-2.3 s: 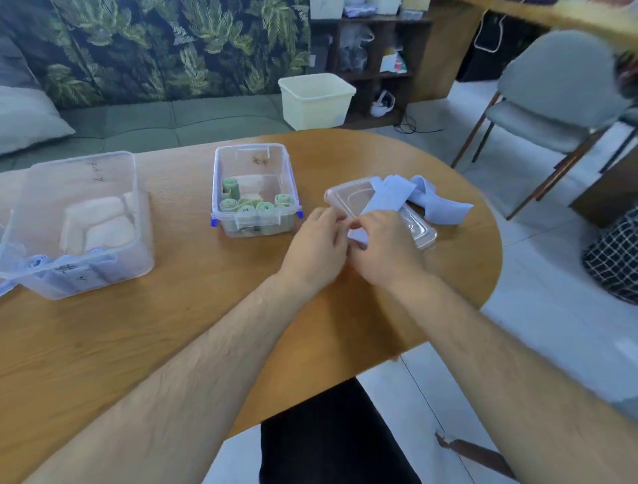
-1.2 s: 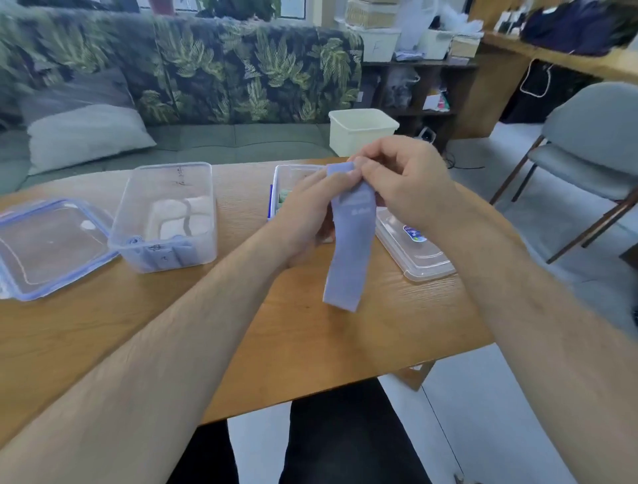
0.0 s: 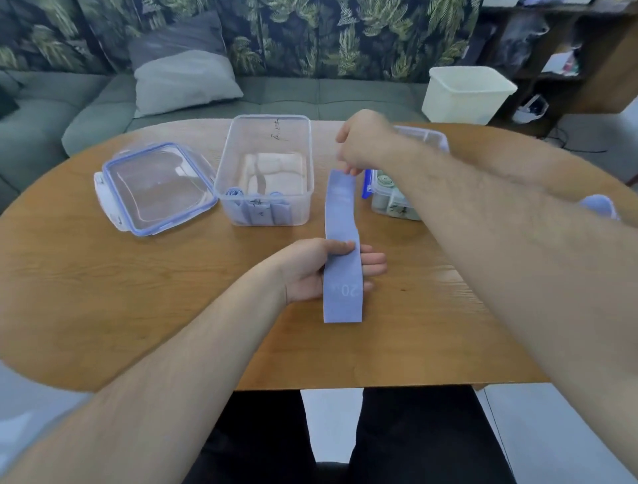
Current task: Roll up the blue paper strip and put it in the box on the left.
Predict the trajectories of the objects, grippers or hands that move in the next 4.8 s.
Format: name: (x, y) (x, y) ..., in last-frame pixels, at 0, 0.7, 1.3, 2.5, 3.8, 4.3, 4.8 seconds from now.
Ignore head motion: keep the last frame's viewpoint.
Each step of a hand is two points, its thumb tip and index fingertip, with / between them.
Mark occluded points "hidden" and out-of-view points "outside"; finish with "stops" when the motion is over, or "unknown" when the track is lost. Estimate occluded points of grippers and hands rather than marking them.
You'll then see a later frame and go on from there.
light blue strip: (342, 245) (343, 259) (343, 263) (344, 275) (345, 269) stops
left hand: (358, 249)/(372, 254) (357, 283)/(373, 287) (333, 287)/(324, 281) (334, 340)/(336, 329) (342, 324)/(337, 324) (321, 334)/(332, 341) (336, 336)/(337, 335)
right hand: (347, 154)/(342, 151) (333, 247)/(330, 241) (358, 271)/(360, 247) (367, 332)/(363, 328) (361, 329)/(362, 330) (365, 336)/(359, 341) (359, 330)/(359, 339)

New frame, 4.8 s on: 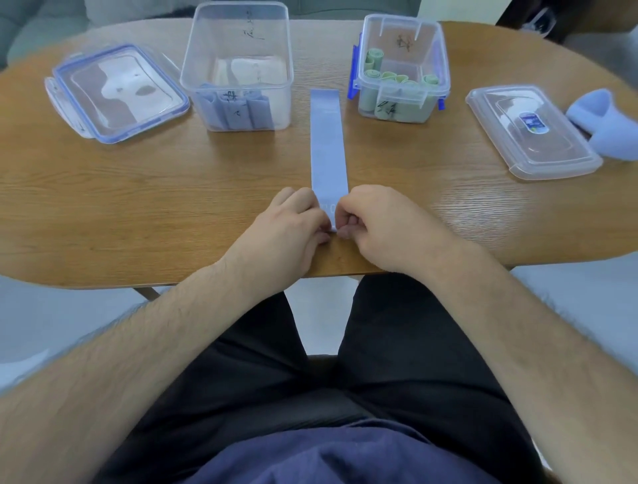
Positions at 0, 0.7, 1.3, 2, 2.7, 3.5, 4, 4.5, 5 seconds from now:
light blue strip: (328, 158) (327, 155) (328, 154) (328, 150) (328, 145) (327, 139) (325, 135) (325, 131) (325, 152)
left hand: (322, 232)/(322, 231) (322, 209)/(322, 211) (322, 220)/(321, 218) (320, 214)/(321, 209) (323, 206)/(316, 199) (319, 191)/(322, 172) (318, 177)/(319, 173) (324, 175)/(322, 166) (317, 186)/(317, 181)
right hand: (344, 224)/(345, 232) (349, 209)/(340, 220) (344, 218)/(346, 221) (355, 207)/(345, 208) (352, 201)/(344, 194) (346, 183)/(345, 184) (347, 182)/(343, 173) (343, 172)/(339, 159) (340, 193)/(341, 188)

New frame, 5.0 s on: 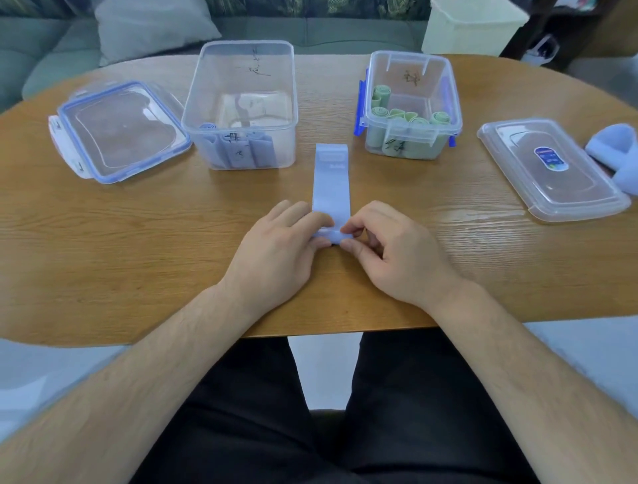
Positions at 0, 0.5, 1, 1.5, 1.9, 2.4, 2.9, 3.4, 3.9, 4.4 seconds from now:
light blue strip: (331, 196) (331, 189) (331, 184) (331, 177) (331, 178) (338, 211) (339, 203) (340, 191) (341, 180) (334, 196)
left hand: (322, 231)/(322, 225) (327, 222)/(321, 218) (323, 214)/(316, 207) (324, 207)/(322, 194) (323, 205)/(320, 175) (330, 224)/(318, 223) (331, 220)/(327, 209) (332, 208)/(326, 193) (339, 195)/(330, 162) (347, 200)/(337, 184)
right hand: (347, 239)/(348, 233) (345, 231)/(346, 220) (348, 212)/(342, 200) (346, 202)/(340, 188) (344, 203)/(342, 191) (353, 228)/(354, 228) (356, 210)/(350, 209) (354, 193)/(349, 182) (345, 188)/(348, 170) (340, 180)/(324, 188)

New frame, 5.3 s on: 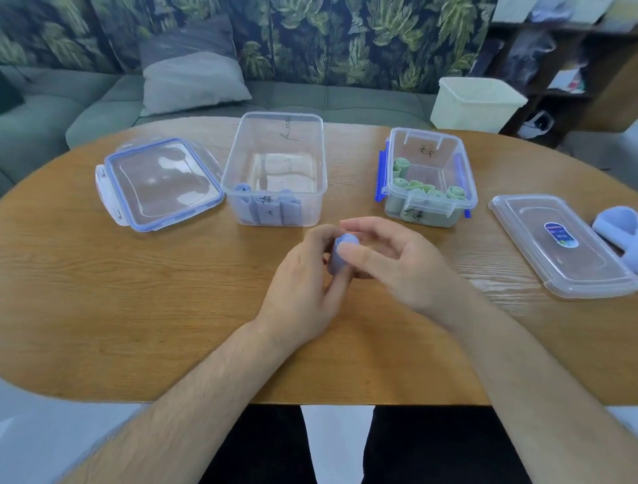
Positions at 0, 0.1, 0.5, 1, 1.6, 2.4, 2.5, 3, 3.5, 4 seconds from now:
light blue strip: (343, 250) (337, 246) (302, 216) (307, 180) (309, 204) (310, 206) stops
left hand: (351, 259)/(342, 233) (343, 256)/(339, 228) (319, 221)/(304, 180) (297, 213)/(281, 189) (292, 216)/(281, 188) (279, 207)/(286, 191) (281, 205)/(287, 190) (315, 196)/(323, 194) (528, 230)/(531, 236) (628, 248)/(632, 250)
right hand: (343, 249)/(338, 229) (334, 252)/(331, 228) (307, 209)/(304, 203) (307, 176)/(299, 165) (314, 189)/(294, 188) (310, 184)/(301, 181) (307, 182)/(299, 181) (330, 200)/(336, 210) (538, 238)/(547, 251) outside

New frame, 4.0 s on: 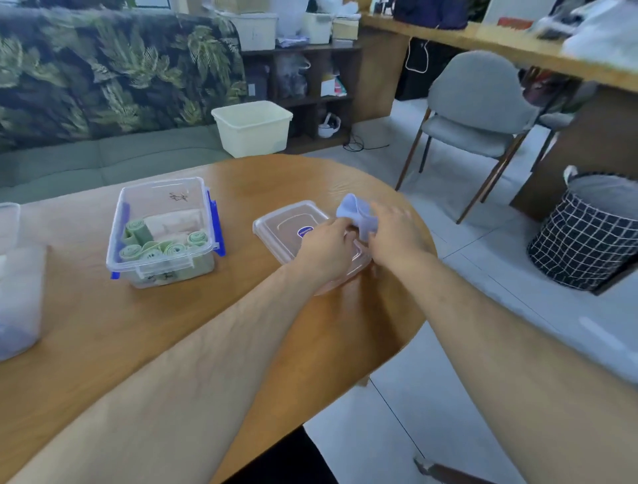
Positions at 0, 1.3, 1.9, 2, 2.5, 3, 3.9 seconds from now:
light blue strip: (358, 215) outside (69, 341) (73, 333) (110, 331) (113, 346) (128, 345)
left hand: (347, 232)/(355, 231) outside outside/(55, 296) outside/(63, 310) (75, 366)/(115, 365) (93, 396)/(126, 393) (25, 426)/outside
right hand: (371, 231)/(373, 206) outside outside outside (27, 221)/(49, 228) (74, 309)/(67, 318) (108, 352)/(99, 332)

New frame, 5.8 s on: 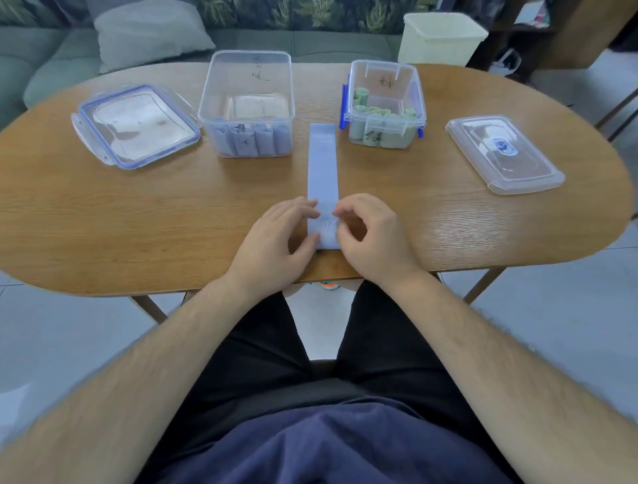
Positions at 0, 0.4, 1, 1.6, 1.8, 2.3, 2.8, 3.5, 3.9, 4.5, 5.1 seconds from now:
left hand: (313, 238)/(315, 221) (316, 255)/(313, 249) (319, 243)/(314, 245) (305, 234)/(313, 239) (305, 239)/(311, 245) (316, 238)/(311, 242) (313, 233)/(315, 234) (299, 235)/(313, 235) (309, 238)/(313, 235) (311, 234)/(318, 227) (307, 237)/(318, 228)
right hand: (346, 226)/(338, 217) (338, 250)/(335, 248) (332, 242)/(336, 247) (336, 237)/(333, 242) (337, 237)/(334, 243) (336, 238)/(335, 243) (334, 232)/(332, 239) (340, 230)/(339, 236) (338, 235)/(335, 235) (340, 226)/(337, 228) (337, 229)/(337, 228)

